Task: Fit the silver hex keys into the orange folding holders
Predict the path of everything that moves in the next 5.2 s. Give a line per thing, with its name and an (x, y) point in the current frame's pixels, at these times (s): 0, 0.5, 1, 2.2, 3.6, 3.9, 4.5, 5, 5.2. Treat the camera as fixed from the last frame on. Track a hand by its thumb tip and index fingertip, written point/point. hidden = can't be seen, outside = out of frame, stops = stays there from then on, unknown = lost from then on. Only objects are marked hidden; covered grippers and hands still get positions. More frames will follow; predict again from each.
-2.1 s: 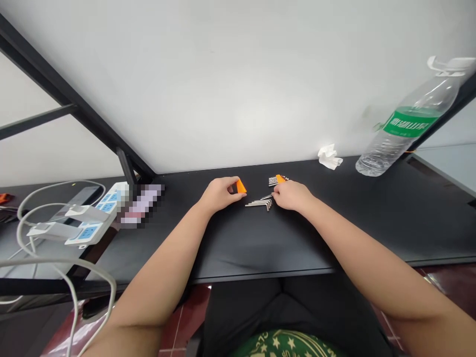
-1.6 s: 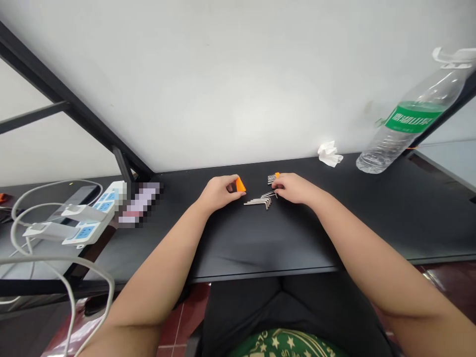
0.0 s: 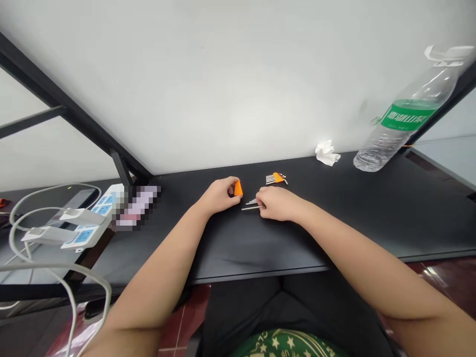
orange folding hex key holder: (237, 188) (239, 189) (245, 190) (240, 186) (245, 187) (246, 185) (242, 183) stops
large silver hex key: (253, 208) (255, 191) (257, 195) (255, 189) (250, 191) stops
left hand: (240, 197)/(241, 184) (244, 197)/(242, 186) (249, 198)/(247, 191) (245, 193)/(245, 179) (249, 195)/(250, 182) (250, 194)/(250, 180) (242, 191)/(247, 171) stops
right hand: (265, 208)/(264, 209) (265, 191)/(263, 195) (256, 196)/(256, 195) (269, 190)/(266, 193) (254, 192)/(254, 189) (251, 190)/(255, 193) (268, 199)/(267, 201) stops

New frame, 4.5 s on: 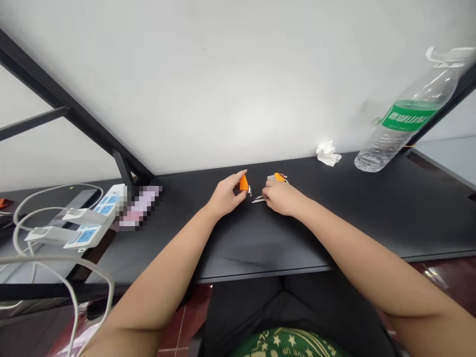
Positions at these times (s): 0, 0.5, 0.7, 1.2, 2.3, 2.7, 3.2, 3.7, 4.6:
large silver hex key: (248, 189) (248, 190) (248, 190) (250, 193) (256, 198) (248, 194) (250, 196) (254, 197) (249, 191)
medium silver hex key: (260, 201) (260, 201) (261, 201) (260, 191) (256, 191) (248, 191) (251, 193) (255, 193) (249, 189)
slim silver hex key: (260, 198) (260, 198) (260, 198) (260, 198) (263, 201) (264, 201) (258, 190) (255, 189) (249, 187)
left hand: (244, 191)/(248, 171) (244, 191)/(248, 172) (244, 191)/(248, 173) (246, 194)/(252, 175) (252, 197)/(257, 180) (245, 196)/(250, 177) (247, 196)/(252, 179) (253, 199)/(259, 188) (246, 192)/(249, 177)
right hand: (269, 199)/(268, 201) (270, 198)/(270, 203) (269, 200)/(268, 203) (269, 197)/(267, 197) (254, 191)/(261, 192) (274, 205)/(272, 205) (267, 198)/(264, 195) (253, 189)/(258, 188) (272, 195)/(270, 199)

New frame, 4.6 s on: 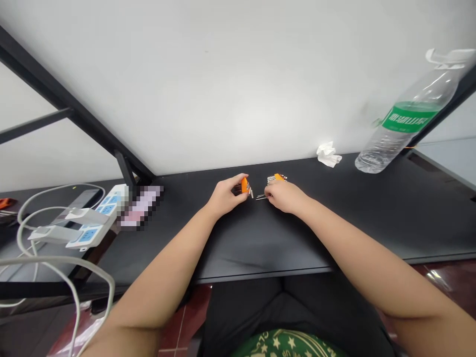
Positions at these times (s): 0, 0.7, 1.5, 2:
thin silver hex key: (263, 198) (258, 189) stops

